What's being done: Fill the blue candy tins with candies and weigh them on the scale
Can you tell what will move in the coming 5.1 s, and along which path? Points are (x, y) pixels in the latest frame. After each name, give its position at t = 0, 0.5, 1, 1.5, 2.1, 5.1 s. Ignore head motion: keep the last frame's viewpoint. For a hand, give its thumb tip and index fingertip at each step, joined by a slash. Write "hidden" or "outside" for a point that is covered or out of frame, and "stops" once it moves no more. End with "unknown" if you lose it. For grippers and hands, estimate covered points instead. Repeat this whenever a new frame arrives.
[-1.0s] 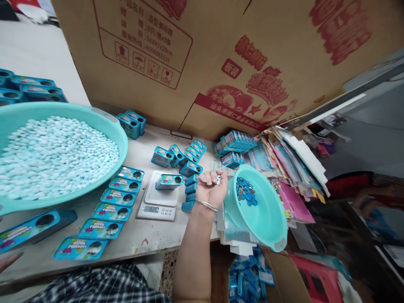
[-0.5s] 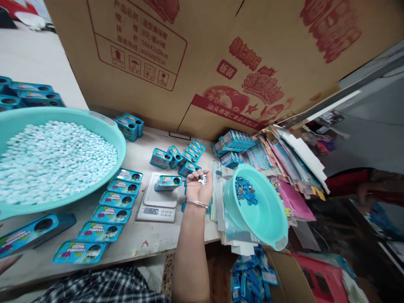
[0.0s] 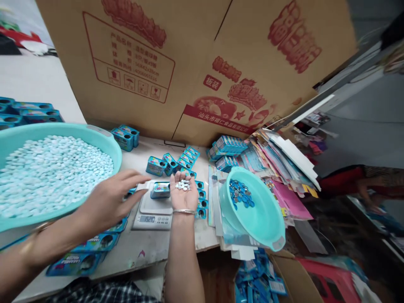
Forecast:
blue candy tin: (161, 190) (164, 191) (167, 191) (169, 191) (159, 172) (157, 168)
handful of pale candies: (183, 185) (184, 194) (190, 195) (205, 198) (205, 198) (196, 210)
left hand: (145, 189)/(152, 181) (178, 193)/(178, 196) (184, 188)/(182, 191) (175, 192)/(175, 178) (157, 180)/(164, 175) unknown
right hand: (191, 174)/(188, 179) (191, 185)/(190, 188) (196, 187)/(197, 189) (211, 192)/(212, 194) (211, 192)/(211, 194) (206, 195)/(201, 202)

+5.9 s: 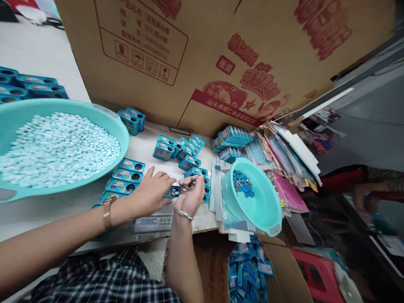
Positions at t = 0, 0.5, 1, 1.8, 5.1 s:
handful of pale candies: (189, 186) (220, 199) (205, 192) (201, 193) (152, 160)
left hand: (169, 198)/(176, 183) (137, 189)/(140, 168) (148, 194)/(153, 182) (160, 185)/(164, 174) unknown
right hand: (203, 175)/(193, 181) (232, 186)/(226, 192) (213, 183)/(211, 183) (213, 182)/(209, 183) (154, 146)/(151, 150)

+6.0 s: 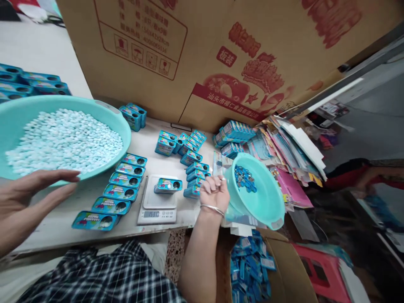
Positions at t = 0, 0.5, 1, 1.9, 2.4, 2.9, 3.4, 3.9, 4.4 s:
blue candy tin: (169, 186) (169, 186) (169, 186) (169, 179) (171, 152) stops
blue candy tin: (134, 160) (134, 160) (134, 160) (134, 160) (134, 160) (137, 154) (137, 154) (167, 171) (166, 183)
handful of pale candies: (208, 190) (227, 209) (216, 198) (216, 196) (219, 203) (210, 202) (211, 202) (213, 204) (210, 197)

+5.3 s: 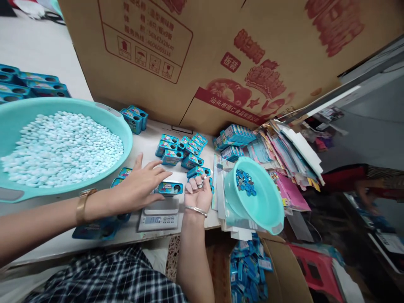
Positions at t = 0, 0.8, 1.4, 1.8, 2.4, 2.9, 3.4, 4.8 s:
blue candy tin: (169, 189) (175, 168) (178, 166) (175, 168) (175, 171) (181, 179) (171, 190) (171, 190)
handful of pale candies: (199, 186) (186, 179) (185, 180) (183, 184) (184, 183) (186, 185) (211, 196) (202, 194)
left hand: (162, 194)/(171, 177) (181, 179)/(189, 178) (181, 178)/(190, 180) (180, 180)/(189, 181) (177, 179)/(187, 182) (172, 181)/(190, 178) (168, 195)/(173, 178) (163, 199)/(171, 180)
right hand: (207, 175)/(204, 178) (188, 168)/(183, 169) (190, 171)/(188, 171) (188, 172)/(187, 173) (189, 168)/(187, 172) (191, 171)/(190, 175) (217, 184)/(217, 188) (208, 182)/(209, 185)

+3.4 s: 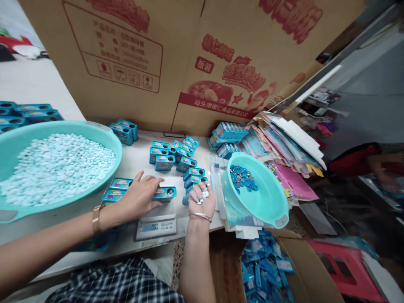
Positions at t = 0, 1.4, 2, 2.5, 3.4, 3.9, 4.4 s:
blue candy tin: (163, 194) (163, 194) (174, 174) (171, 177) (163, 193) stops
handful of pale candies: (203, 195) (194, 194) (182, 192) (182, 193) (199, 198) (209, 202) (201, 197)
left hand: (160, 200)/(164, 182) (156, 204)/(162, 184) (170, 179)/(183, 179) (167, 179)/(178, 177) (161, 200)/(164, 181) (122, 183)/(128, 164) (147, 190)/(153, 181)
right hand: (208, 182)/(208, 186) (199, 182)/(199, 184) (186, 180)/(186, 179) (185, 180)/(186, 181) (204, 187)/(205, 190) (213, 193)/(216, 194) unknown

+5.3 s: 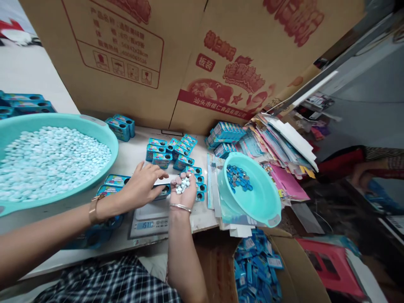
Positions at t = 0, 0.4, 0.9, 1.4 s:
handful of pale candies: (182, 185) (182, 184) (185, 186) (199, 191)
left hand: (163, 186)/(167, 180) (162, 190)/(166, 186) (171, 188)/(175, 188) (154, 177)/(155, 176)
right hand: (191, 172)/(189, 175) (190, 169)/(187, 173) (190, 170)/(190, 177) (203, 175)/(205, 181)

